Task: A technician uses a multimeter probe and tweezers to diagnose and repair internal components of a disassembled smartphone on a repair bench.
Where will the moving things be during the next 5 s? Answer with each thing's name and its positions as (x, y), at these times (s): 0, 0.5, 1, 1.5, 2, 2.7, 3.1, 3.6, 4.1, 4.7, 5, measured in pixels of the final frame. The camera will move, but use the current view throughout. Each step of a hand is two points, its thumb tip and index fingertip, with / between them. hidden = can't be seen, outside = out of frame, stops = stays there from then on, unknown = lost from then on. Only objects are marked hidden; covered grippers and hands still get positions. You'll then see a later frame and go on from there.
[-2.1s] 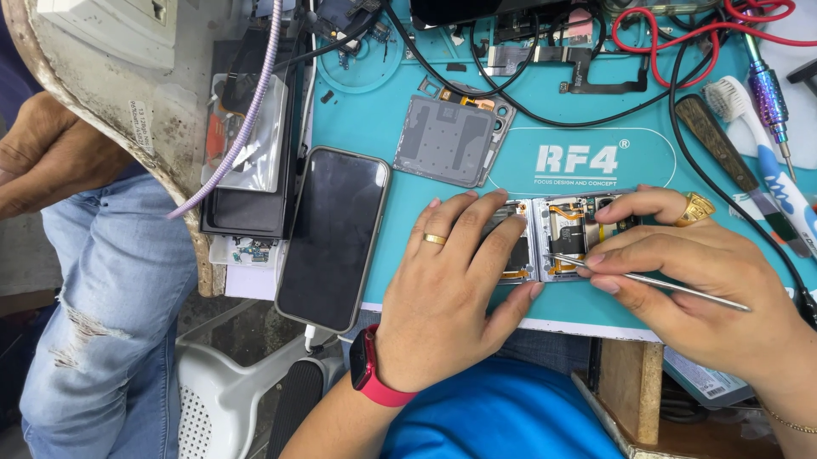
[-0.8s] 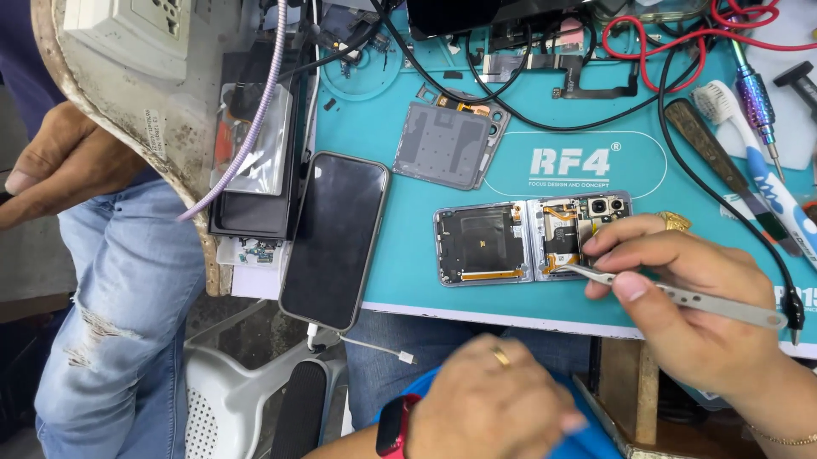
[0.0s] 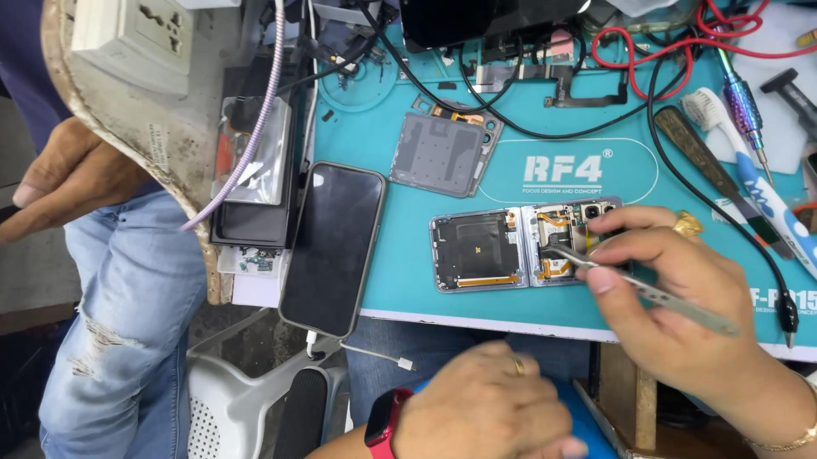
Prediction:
metal tweezers: (646, 291) (636, 300) stops
left hand: (580, 439)/(537, 427) (508, 282)/(505, 256) (517, 317)/(516, 295) (520, 305)/(508, 261) (518, 286)/(504, 240) stops
right hand: (598, 271)/(602, 260) (582, 282)/(578, 284) (583, 277)/(565, 274) stops

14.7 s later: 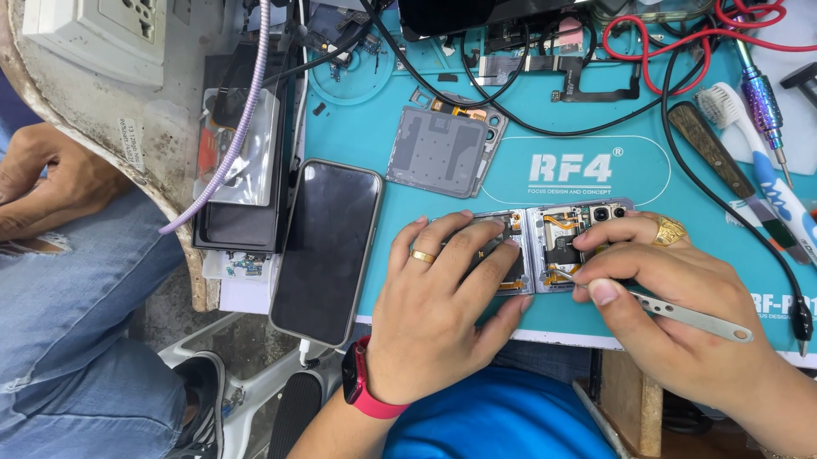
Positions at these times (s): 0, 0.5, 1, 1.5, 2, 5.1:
metal tweezers: (652, 305) (652, 305) (654, 306) (651, 304) (653, 306) (699, 293)
right hand: (595, 287)/(579, 293) (595, 285)/(579, 293) (595, 287)/(581, 297) (592, 286)/(577, 293) (594, 287)/(580, 294) (689, 287)/(671, 272)

